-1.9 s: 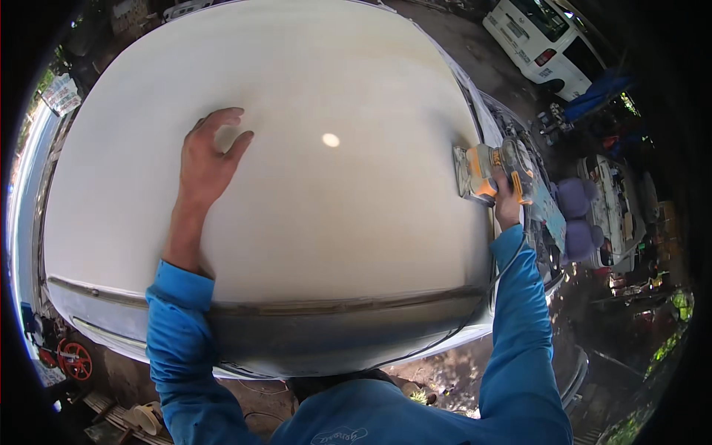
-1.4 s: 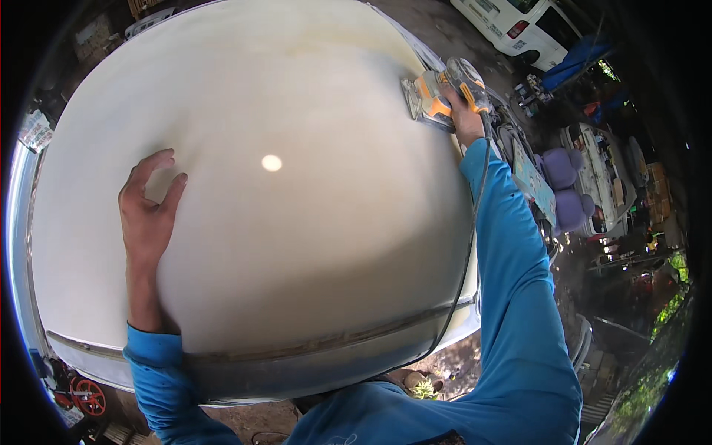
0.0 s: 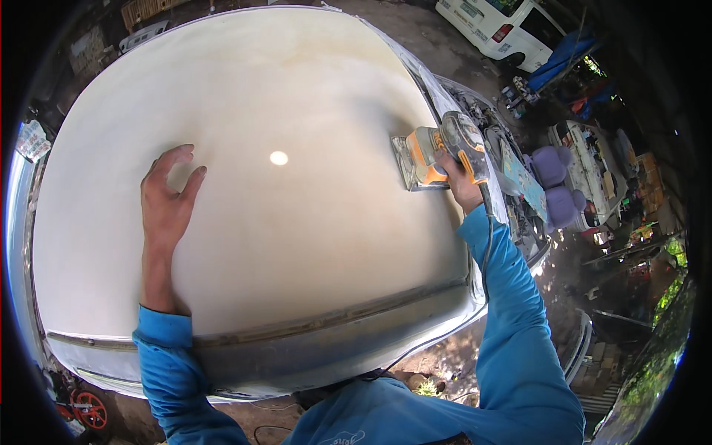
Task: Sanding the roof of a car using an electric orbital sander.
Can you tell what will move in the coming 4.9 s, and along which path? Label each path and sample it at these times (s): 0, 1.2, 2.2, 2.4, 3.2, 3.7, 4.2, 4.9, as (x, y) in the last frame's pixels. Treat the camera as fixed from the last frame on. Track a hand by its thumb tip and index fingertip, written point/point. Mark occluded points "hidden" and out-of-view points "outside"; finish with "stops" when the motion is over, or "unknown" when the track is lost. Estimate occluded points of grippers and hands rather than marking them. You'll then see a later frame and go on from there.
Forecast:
orange and gray electric orbital sander: (437, 154) (438, 101) (423, 148) (430, 174) (392, 165) (289, 190) (272, 197) (400, 211)
right hand: (434, 151)/(441, 138) (447, 98)/(449, 87) (416, 147)/(425, 134) (423, 174)/(433, 157) (372, 178)/(391, 151) (267, 213)/(312, 162) (261, 202)/(293, 148) (381, 203)/(415, 162)

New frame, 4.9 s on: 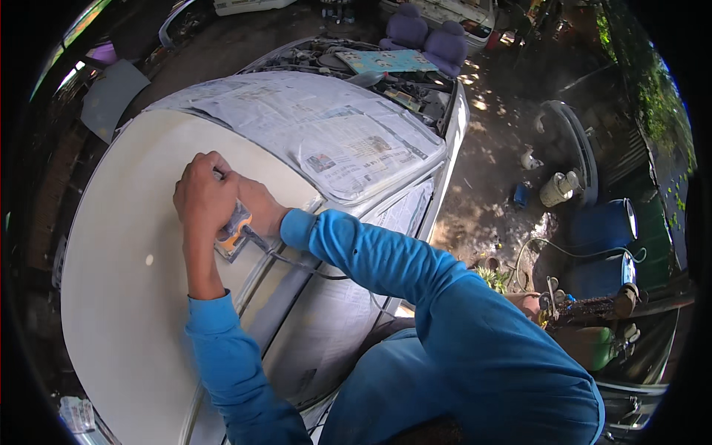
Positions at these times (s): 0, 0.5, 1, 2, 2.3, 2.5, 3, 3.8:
orange and gray electric orbital sander: (228, 220) (186, 283) (162, 346) (188, 261) (188, 267) (188, 266) (179, 266) (156, 340)
left hand: (228, 174)/(221, 173) (167, 240)/(165, 242) (133, 316)/(134, 315) (163, 226)/(165, 224) (162, 233)/(163, 229) (162, 232)/(163, 228) (150, 228)/(153, 225) (122, 314)/(124, 314)
right hand: (218, 227)/(214, 183) (181, 291)/(165, 251) (168, 356)/(138, 313) (309, 223)/(311, 215) (309, 221)/(311, 215) stops

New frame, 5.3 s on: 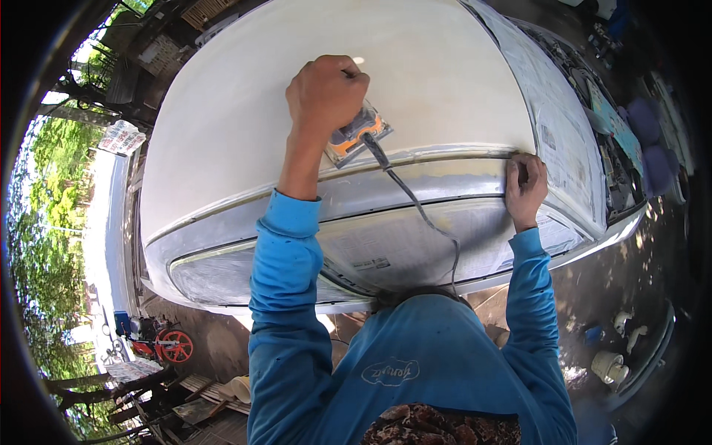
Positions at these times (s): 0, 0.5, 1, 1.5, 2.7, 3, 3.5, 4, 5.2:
orange and gray electric orbital sander: (352, 125) (265, 145) (320, 110) (341, 80) (308, 69) (345, 70) (474, 114) (400, 60) (264, 125)
left hand: (356, 80)/(356, 83) (253, 110)/(254, 112) (322, 68)/(318, 71) (347, 39)/(343, 42) (312, 32)/(308, 36) (354, 31)/(350, 34) (496, 76)/(489, 74) (416, 21)/(410, 22) (253, 90)/(255, 94)

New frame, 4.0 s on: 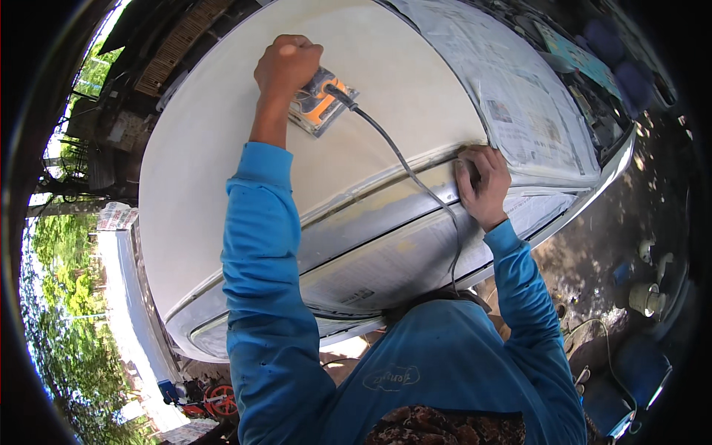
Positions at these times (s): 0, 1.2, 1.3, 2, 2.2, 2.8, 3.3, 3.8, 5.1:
orange and gray electric orbital sander: (315, 95) (219, 202) (220, 204) (300, 193) (302, 189) (205, 239) (237, 230) (304, 183) (444, 127)
left hand: (313, 50)/(311, 50) (196, 176)/(201, 177) (198, 179)/(203, 179) (286, 146)/(286, 146) (298, 147)/(295, 140) (202, 223)/(184, 205) (229, 216)/(208, 192) (300, 170)/(279, 134) (444, 111)/(443, 71)
right hand: (463, 163)/(466, 155) (465, 159)/(466, 154) (464, 159)/(466, 154) (465, 156)/(468, 152) (467, 156)/(467, 152) (469, 154)/(468, 149) (467, 154)/(468, 150) (465, 157)/(466, 153) (476, 175)/(478, 169)

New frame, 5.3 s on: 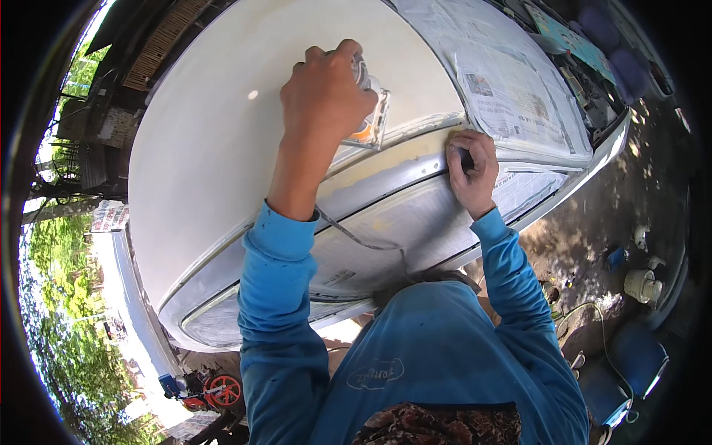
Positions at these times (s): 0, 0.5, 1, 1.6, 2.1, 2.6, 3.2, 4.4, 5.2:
orange and gray electric orbital sander: (363, 105) (241, 175) (328, 131) (431, 97) (375, 91) (298, 97) (366, 66) (289, 2) (262, 12)
left hand: (359, 92)/(353, 53) (235, 168)/(217, 136) (323, 121)/(310, 81) (434, 75)/(430, 37) (373, 76)/(366, 40) (276, 42)/(264, 33) (189, 162)/(179, 156) (192, 169)/(180, 159) (193, 168)/(179, 157)
right hand: (455, 147)/(455, 142) (455, 147)/(456, 141) (454, 148)/(455, 142) (450, 151)/(453, 145) (451, 151)/(454, 143) (321, 134)/(330, 65) (348, 74)/(383, 15) (275, 5)/outside (246, 16)/outside

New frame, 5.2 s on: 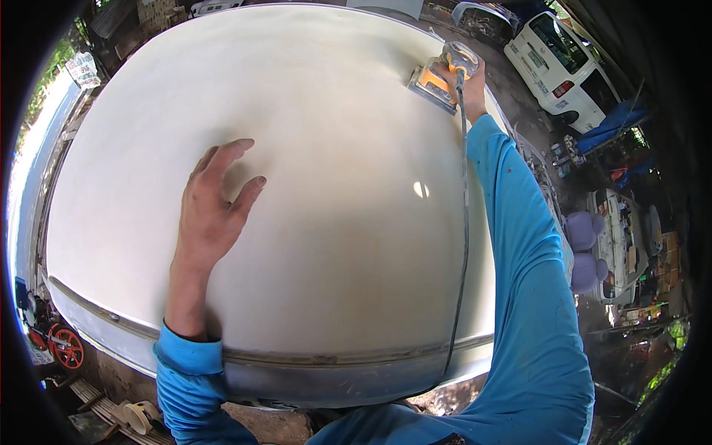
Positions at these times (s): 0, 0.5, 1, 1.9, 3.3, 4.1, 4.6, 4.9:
orange and gray electric orbital sander: (443, 76) (442, 72) (426, 63) (433, 82) (416, 87) (516, 153) (483, 134) (460, 122)
left hand: (253, 181)/(248, 143) (258, 182)/(252, 143) (256, 182)/(250, 143) (274, 177)/(261, 143) (280, 175)/(267, 141) (261, 177)/(255, 145) stops
right hand: (434, 65)/(467, 55) (436, 65)/(472, 58) (418, 58)/(457, 47) (435, 68)/(458, 59) (419, 81)/(424, 68) (520, 152)/(520, 147) (482, 126)/(489, 120) (458, 117)/(465, 107)

